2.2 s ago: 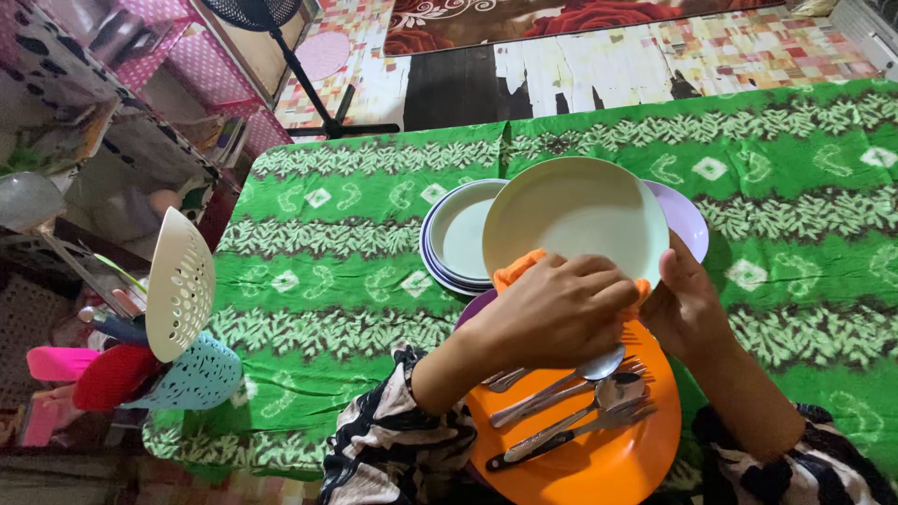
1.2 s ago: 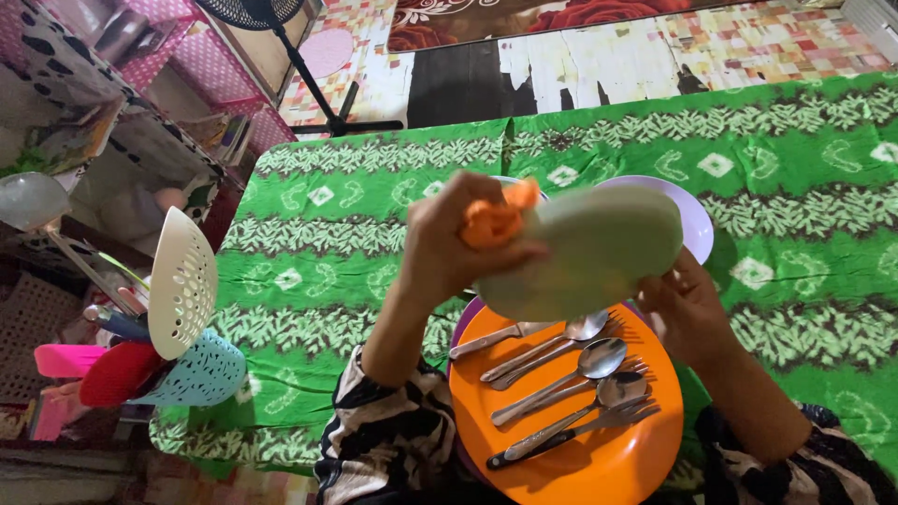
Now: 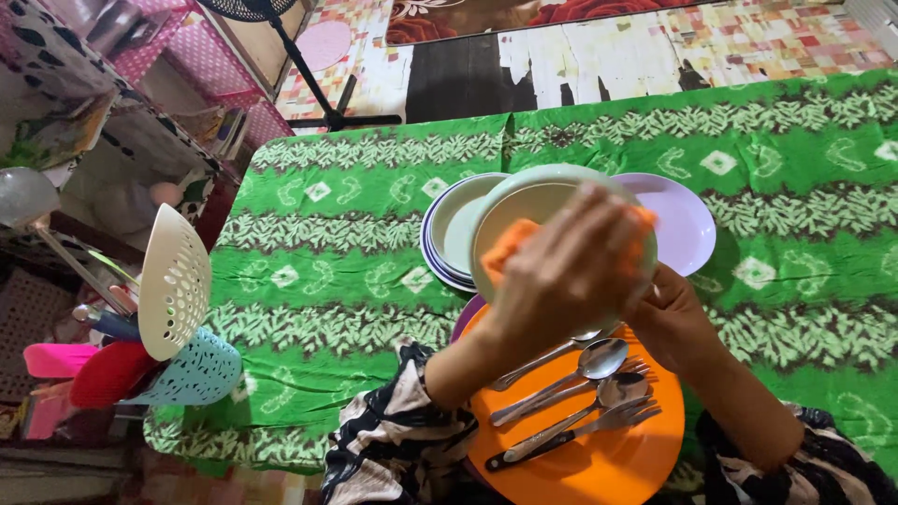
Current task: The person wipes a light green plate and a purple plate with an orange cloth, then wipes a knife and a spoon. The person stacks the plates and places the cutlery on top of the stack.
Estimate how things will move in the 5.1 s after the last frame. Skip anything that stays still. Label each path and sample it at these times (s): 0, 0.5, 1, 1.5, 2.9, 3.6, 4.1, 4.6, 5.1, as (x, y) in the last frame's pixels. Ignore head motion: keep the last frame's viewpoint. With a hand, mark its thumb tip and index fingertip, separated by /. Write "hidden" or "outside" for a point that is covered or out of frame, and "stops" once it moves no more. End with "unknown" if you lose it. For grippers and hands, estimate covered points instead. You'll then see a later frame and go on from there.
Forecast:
light green plate: (563, 245) (568, 251) (558, 248) (566, 255) (550, 258) (615, 211) (619, 272) (597, 299) (579, 303)
orange cloth: (516, 247) (447, 222) (523, 259) (514, 160) (507, 245) (501, 198) (478, 258) (443, 251) (542, 288)
left hand: (633, 250)/(635, 221) (553, 191)/(552, 158) (645, 272)/(660, 262) (521, 179)/(521, 150) (634, 259)/(636, 249) (548, 205)/(524, 190) (589, 302)/(587, 297) (537, 231)/(527, 227) (628, 321)/(638, 306)
right hand: (619, 303)/(615, 275) (622, 306)/(616, 271) (618, 306)/(612, 271) (616, 309)/(612, 270) (611, 318)/(605, 279) (679, 277)/(673, 226) (722, 228)/(625, 229) (686, 290)/(635, 254) (665, 305)/(636, 292)

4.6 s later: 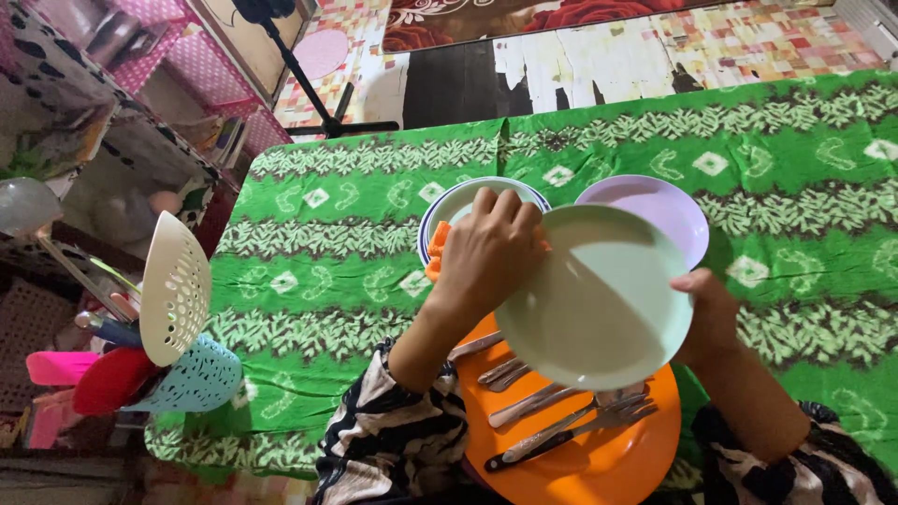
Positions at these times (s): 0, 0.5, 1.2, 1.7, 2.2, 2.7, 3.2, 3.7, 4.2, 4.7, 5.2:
light green plate: (593, 296) (576, 301) (581, 307) (595, 254) (586, 275) (543, 269) (548, 262) (564, 261) (551, 275) (533, 271) (550, 279)
orange cloth: (441, 250) (538, 284) (501, 255) (542, 290) (584, 335) (479, 197) (521, 246) (538, 174) (463, 243) (503, 250) (552, 189)
left hand: (533, 229)/(523, 225) (622, 315)/(632, 300) (596, 260)/(603, 236) (631, 358)/(661, 307) (600, 347)/(622, 316) (515, 223)/(498, 180) (626, 278)/(636, 272) (544, 203)/(552, 184) (582, 239)/(599, 221) (610, 275)/(633, 271) (556, 218)/(566, 202)
right hand: (680, 286)/(630, 252) (661, 302)/(632, 289) (661, 309)/(618, 266) (683, 273)/(644, 234) (648, 277)/(634, 246) (640, 286)/(615, 266) (629, 289)/(606, 270) (640, 284)/(615, 255) (633, 287)/(607, 262) (619, 295)/(594, 275) (627, 293)/(595, 269)

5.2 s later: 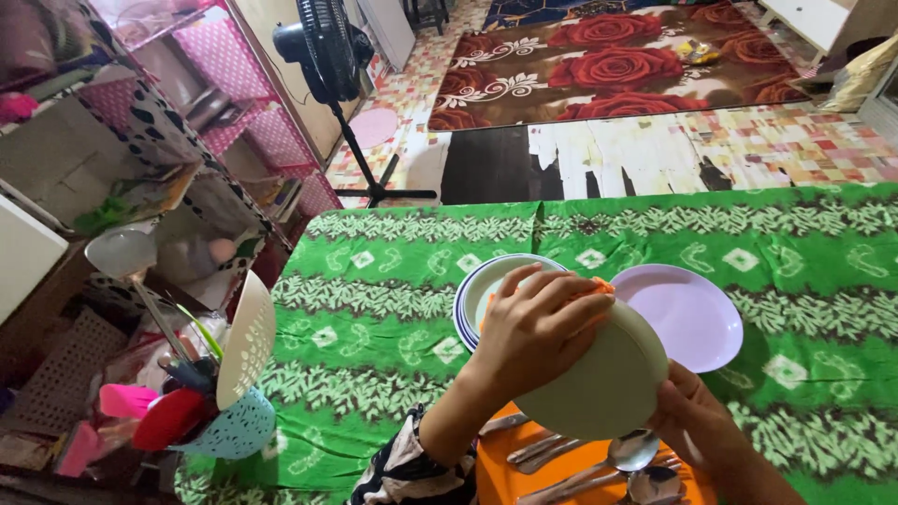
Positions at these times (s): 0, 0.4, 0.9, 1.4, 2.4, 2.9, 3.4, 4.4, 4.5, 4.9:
light green plate: (586, 365) (578, 372) (593, 368) (622, 340) (628, 349) (601, 399) (627, 344) (617, 348) (621, 345) (618, 368)
orange cloth: (598, 288) (528, 324) (595, 294) (544, 296) (568, 316) (519, 338) (656, 389) (664, 414) (651, 409) (583, 319)
left hand: (601, 314)/(611, 301) (639, 352)/(657, 344) (604, 314)/(608, 297) (584, 315)/(548, 276) (594, 337)/(579, 303) (639, 355)/(611, 326) (634, 419)/(659, 388) (640, 420)/(656, 409) (628, 416)/(645, 407) (578, 328)/(571, 324)
right hand: (665, 387)/(631, 358) (660, 392)/(624, 370) (672, 392)/(635, 357) (705, 369)/(669, 332) (703, 385)/(660, 344) (671, 423)/(647, 340) (703, 392)/(675, 330) (687, 387)/(687, 340) (692, 363)/(677, 310) (688, 382)/(663, 320)

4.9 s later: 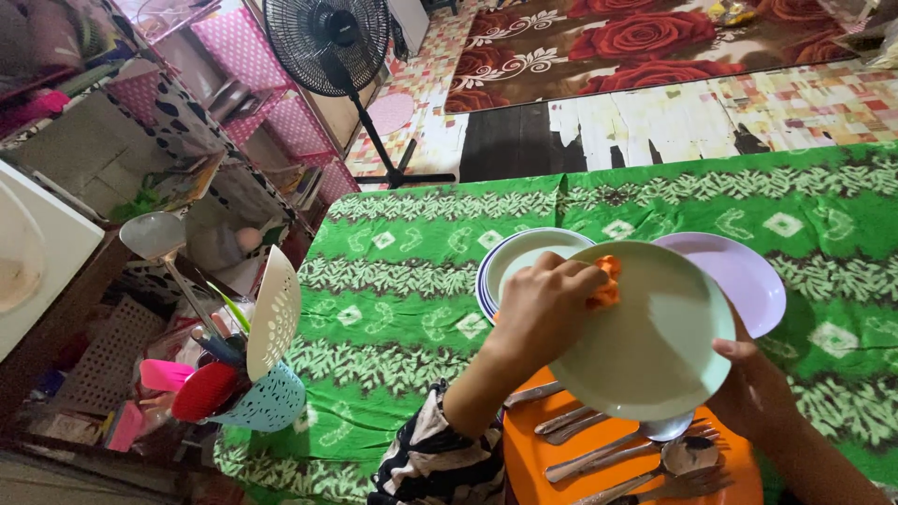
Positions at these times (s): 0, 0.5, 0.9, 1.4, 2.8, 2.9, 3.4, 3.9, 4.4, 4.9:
light green plate: (641, 331) (623, 331) (648, 308) (632, 359) (526, 282) (522, 281) (508, 275) (542, 280) stops
light purple plate: (732, 282) (732, 282) (732, 282) (732, 282) (732, 282) (732, 282) (732, 282) (732, 282) (703, 292) (685, 248)
orange cloth: (603, 282) (697, 371) (644, 370) (630, 303) (490, 297) (484, 300) (474, 297) (520, 292) (632, 303) (629, 252)
left hand: (598, 291)/(592, 288) (684, 386)/(683, 355) (633, 377)/(630, 357) (634, 309)/(621, 295) (498, 277)/(493, 272) (488, 278)/(484, 274) (478, 275)/(471, 273) (538, 262)/(530, 262) (653, 274)/(629, 270) (632, 218)/(611, 201)
right hand: (717, 344)/(691, 283) (696, 368)/(697, 326) (712, 342)/(719, 285) (704, 334)/(670, 294) (606, 253)/(608, 242) (598, 256)/(599, 252) (581, 258)/(587, 251) (726, 273)/(741, 253) (771, 291)/(774, 283) (758, 272)/(759, 251)

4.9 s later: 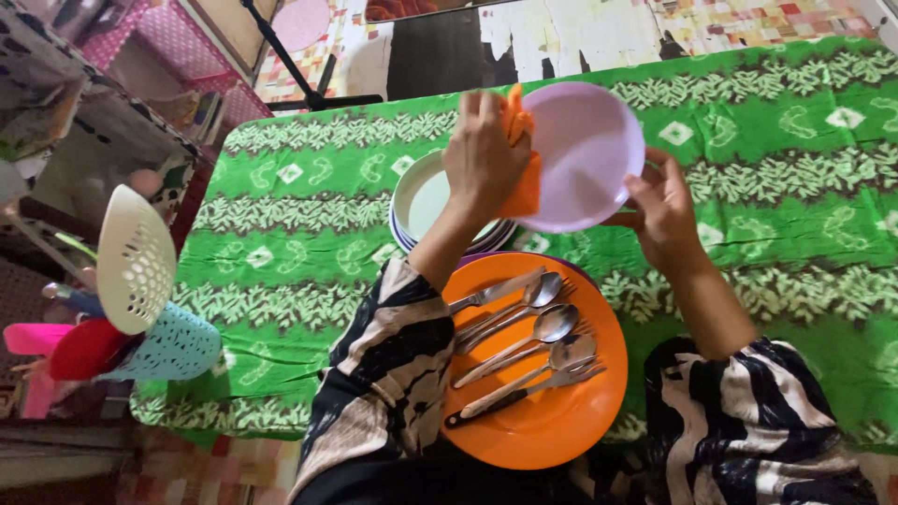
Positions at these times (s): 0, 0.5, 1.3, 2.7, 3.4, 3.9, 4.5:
light purple plate: (575, 157) (534, 171) (519, 182) (528, 172) (496, 214) (535, 160) (502, 217)
orange cloth: (521, 164) (544, 157) (571, 204) (508, 225) (547, 213) (496, 214) (452, 197)
left hand: (522, 128)/(503, 111) (550, 205)/(580, 165) (567, 222)/(580, 203) (498, 254)/(504, 233) (543, 230)/(550, 214) (499, 231)/(496, 216) (509, 180)/(509, 158)
right hand: (633, 175)/(637, 156) (606, 188)/(608, 162) (592, 201)/(590, 163) (595, 198)/(599, 157) (568, 224)/(564, 184) (603, 194)/(610, 147) (571, 229)/(568, 185)

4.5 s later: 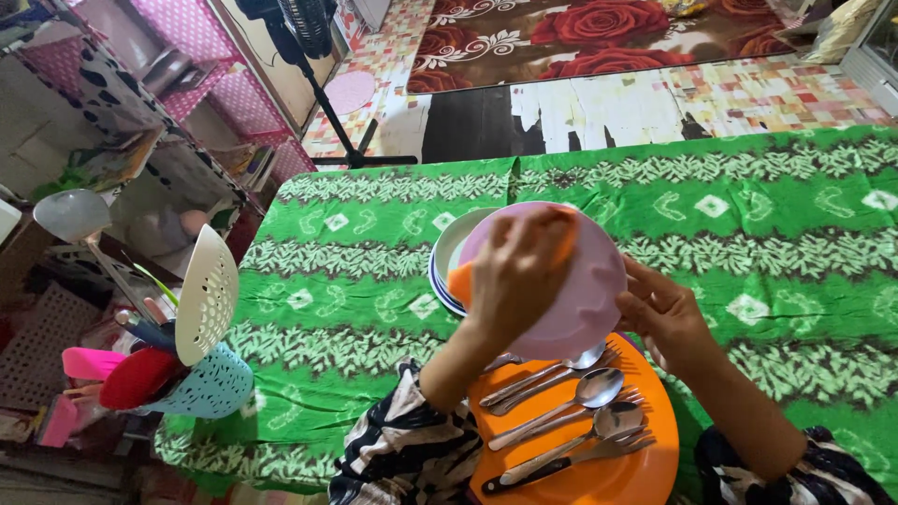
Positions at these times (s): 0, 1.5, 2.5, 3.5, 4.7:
light purple plate: (547, 281) (555, 276) (555, 282) (557, 281) (534, 245)
orange cloth: (512, 260) (488, 223) (508, 225) (521, 229) (440, 233)
left hand: (569, 247)/(570, 227) (526, 238)/(499, 212) (528, 217)/(519, 210) (540, 228)/(536, 213) (448, 194)/(461, 206)
right hand: (623, 298)/(619, 254) (601, 326)/(602, 290) (596, 331)/(595, 297) (598, 326)/(597, 292) (582, 268)/(592, 274)

